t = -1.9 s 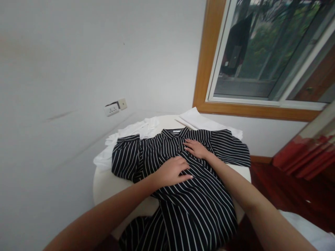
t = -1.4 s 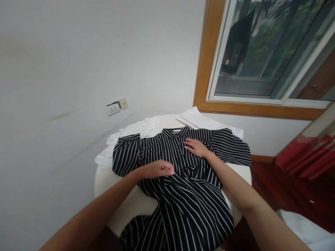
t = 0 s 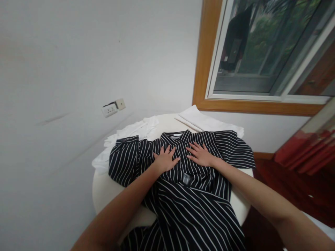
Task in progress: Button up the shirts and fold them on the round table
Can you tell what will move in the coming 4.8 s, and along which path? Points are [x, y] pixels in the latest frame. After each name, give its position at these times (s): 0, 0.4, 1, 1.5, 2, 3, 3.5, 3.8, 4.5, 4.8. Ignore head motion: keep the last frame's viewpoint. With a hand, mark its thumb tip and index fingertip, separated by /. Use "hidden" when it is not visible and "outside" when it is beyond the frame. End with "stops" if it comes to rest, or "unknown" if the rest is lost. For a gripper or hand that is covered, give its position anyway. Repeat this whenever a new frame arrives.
left hand: [180, 158]/[175, 149] [174, 141]/[175, 140] [174, 143]/[175, 142] [172, 140]/[171, 139] [171, 141]/[170, 137] [173, 141]/[173, 140] stops
right hand: [188, 157]/[186, 149] [185, 141]/[184, 141] [180, 142]/[177, 140] [183, 139]/[180, 138] [179, 142]/[178, 139] [179, 138]/[178, 139] [177, 142]/[176, 143] stops

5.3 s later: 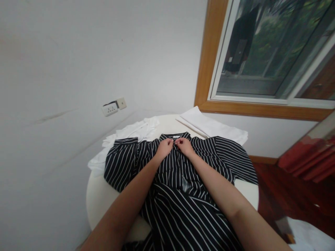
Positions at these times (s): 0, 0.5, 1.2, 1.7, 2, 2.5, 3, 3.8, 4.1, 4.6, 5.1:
left hand: [173, 141]/[174, 144] [172, 141]/[174, 143] [171, 141]/[172, 142] [171, 141]/[173, 143] [174, 143]/[175, 144] [173, 145]/[174, 145] [173, 144]/[173, 144] [171, 143]/[173, 140] [172, 141]/[173, 138] [173, 145]/[176, 146] [176, 147]/[176, 147]

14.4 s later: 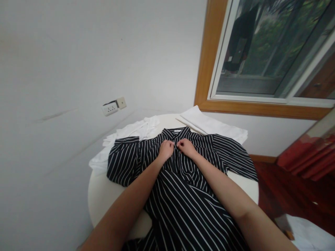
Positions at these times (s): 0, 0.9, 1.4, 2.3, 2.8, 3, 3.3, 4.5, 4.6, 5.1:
left hand: [172, 143]/[174, 146] [174, 144]/[175, 145] [174, 142]/[174, 147] [174, 143]/[175, 147] [174, 147]/[172, 143] [174, 146]/[172, 142] [173, 144]/[172, 139] [171, 146]/[172, 146] stops
right hand: [178, 146]/[177, 147] [179, 145]/[177, 147] [177, 145]/[177, 146] [178, 141]/[178, 146] [185, 143]/[186, 142] [183, 144]/[185, 140] [183, 142]/[185, 137] [177, 145]/[180, 145] [177, 147]/[180, 146] [181, 146]/[179, 147]

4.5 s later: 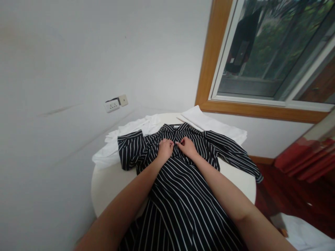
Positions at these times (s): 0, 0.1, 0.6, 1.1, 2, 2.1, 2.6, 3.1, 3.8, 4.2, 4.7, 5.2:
right hand: [178, 143]/[181, 143] [178, 145]/[180, 145] [182, 145]/[180, 146] [179, 143]/[179, 144] [178, 145]/[177, 145] [177, 146]/[177, 145] [179, 145]/[176, 144] [177, 145]/[175, 144] [178, 141]/[178, 146] [178, 142]/[178, 147] [180, 144]/[177, 145] [183, 151]/[181, 146]

